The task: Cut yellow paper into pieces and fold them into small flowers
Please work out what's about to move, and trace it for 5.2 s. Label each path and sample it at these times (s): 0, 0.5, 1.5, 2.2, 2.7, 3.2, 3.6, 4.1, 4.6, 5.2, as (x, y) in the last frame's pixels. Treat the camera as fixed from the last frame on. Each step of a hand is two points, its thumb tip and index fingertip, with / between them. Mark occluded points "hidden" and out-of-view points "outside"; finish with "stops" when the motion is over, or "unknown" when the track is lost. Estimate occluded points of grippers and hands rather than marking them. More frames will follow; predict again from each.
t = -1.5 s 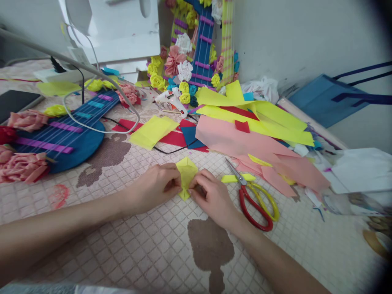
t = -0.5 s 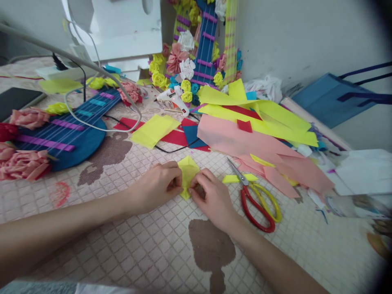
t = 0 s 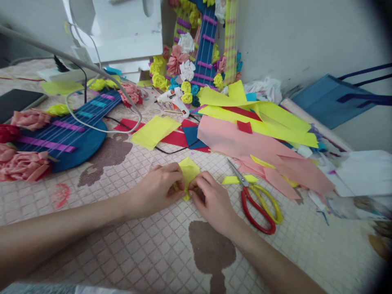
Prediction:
folded yellow paper: (188, 176) (188, 177) (188, 171) (188, 176) (188, 176) (188, 177) (189, 175) (192, 174) (195, 181) (188, 181)
left hand: (180, 191)/(182, 191) (182, 204)/(181, 190) (188, 198)/(189, 198) (183, 200)/(189, 191) (180, 193)/(186, 192) (179, 182)/(182, 183) (187, 191)/(186, 186) (191, 198)/(189, 189) (186, 180)/(185, 184) (170, 181)/(178, 187)
right hand: (194, 191)/(190, 192) (190, 200)/(190, 192) (194, 194)/(193, 190) (203, 185)/(196, 184) (198, 185)/(195, 183) (202, 192)/(193, 184) (200, 189)/(196, 188) (202, 188)/(201, 189) (207, 185)/(200, 180) (204, 189)/(197, 185)

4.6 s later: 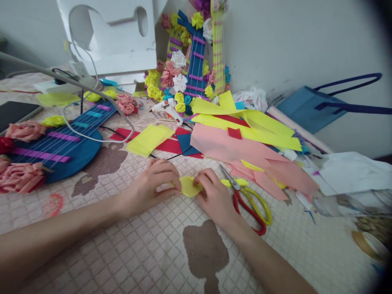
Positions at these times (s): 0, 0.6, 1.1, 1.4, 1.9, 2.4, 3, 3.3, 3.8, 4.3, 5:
folded yellow paper: (188, 186) (182, 187) (178, 192) stops
left hand: (179, 186)/(179, 190) (164, 188)/(172, 193) (162, 192)/(164, 198) (164, 191)/(162, 195) (162, 194)/(162, 197) stops
right hand: (200, 190)/(193, 186) (198, 194)/(191, 190) (196, 197)/(191, 197) (196, 197)/(191, 197) (195, 202)/(192, 204) (195, 203)/(193, 203) (194, 200)/(193, 204) (194, 201)/(194, 204) (193, 200)/(195, 204) (193, 199)/(194, 203) (193, 197)/(194, 202)

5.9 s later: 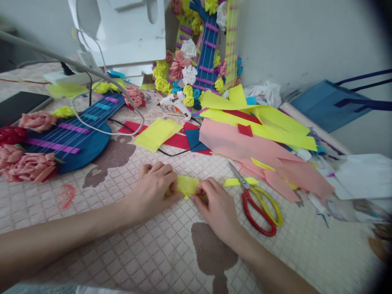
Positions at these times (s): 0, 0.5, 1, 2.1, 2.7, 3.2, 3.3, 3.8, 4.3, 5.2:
folded yellow paper: (187, 186) (184, 188) (186, 188) (186, 175) (187, 181) stops
left hand: (179, 192)/(171, 191) (173, 184)/(171, 176) (177, 179)/(176, 179) (174, 170)/(179, 166) (175, 179)/(180, 177) (173, 183)/(173, 183) (172, 182)/(172, 184) (171, 181)/(171, 185) stops
right hand: (195, 196)/(198, 197) (203, 192)/(203, 187) (202, 184)/(203, 182) (206, 185)/(197, 182) (204, 188)/(197, 187) (203, 190)/(202, 191) stops

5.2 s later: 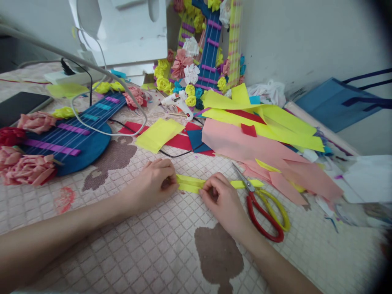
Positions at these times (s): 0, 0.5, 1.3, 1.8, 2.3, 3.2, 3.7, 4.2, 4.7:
left hand: (173, 183)/(172, 186) (173, 182)/(172, 186) (175, 182)/(172, 186) (173, 182)/(178, 183) (177, 184)/(174, 182) (182, 185)/(181, 183) (178, 182)/(182, 184) (178, 185)/(180, 184) (179, 181)/(180, 183)
right hand: (205, 191)/(207, 195) (205, 190)/(206, 194) (206, 189)/(207, 194) (207, 191)/(202, 192) (204, 190)/(205, 189) (200, 191)/(199, 188) (202, 193)/(198, 192) (204, 190)/(197, 187) (202, 187)/(201, 190)

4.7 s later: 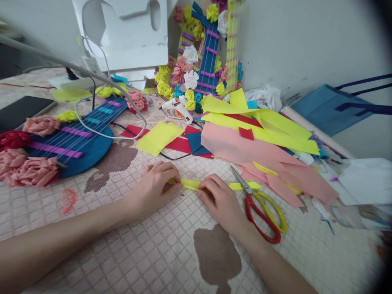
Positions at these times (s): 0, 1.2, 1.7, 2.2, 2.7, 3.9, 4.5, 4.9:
left hand: (178, 184)/(179, 185) (176, 176)/(174, 179) (176, 176)/(175, 177) (179, 176)/(179, 179) (190, 181)/(187, 186) (186, 183)/(184, 187) (180, 171)/(177, 176) (180, 168)/(178, 172)
right hand: (201, 189)/(200, 192) (202, 181)/(203, 186) (203, 182)/(202, 186) (203, 182)/(201, 188) (197, 186)/(198, 180) (195, 191)/(194, 183) (206, 181)/(205, 186) (207, 182)/(206, 186)

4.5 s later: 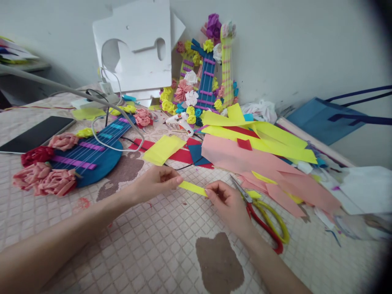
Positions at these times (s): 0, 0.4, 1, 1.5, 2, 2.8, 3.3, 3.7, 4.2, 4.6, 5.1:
folded yellow paper: (192, 188) (193, 188) (215, 198) (252, 195) (251, 196) (243, 196) stops
red and yellow scissors: (256, 212) (256, 212) (256, 212) (256, 210) (292, 216) (259, 212) stops
yellow paper rectangle: (164, 150) (164, 150) (164, 150) (164, 150) (164, 150) (164, 150) (167, 147) (167, 147) (168, 149) (190, 175) (195, 183)
left hand: (183, 181)/(180, 186) (183, 178)/(181, 182) (196, 193)/(196, 194) (231, 192)/(235, 182) (227, 191)/(230, 183) (199, 180)/(202, 180) (159, 155)/(166, 155) (165, 161)/(165, 151) (164, 159)/(165, 158) (187, 193)/(185, 197) (181, 197)/(184, 202)
right hand: (207, 190)/(206, 194) (208, 191)/(207, 195) (236, 195)/(231, 195) (259, 221)/(264, 213) (287, 226)/(300, 221) (236, 206)/(238, 208) (194, 212)/(194, 215) (196, 214)/(195, 219) (196, 212)/(195, 218) (201, 204)/(198, 194) (204, 205)/(199, 206)

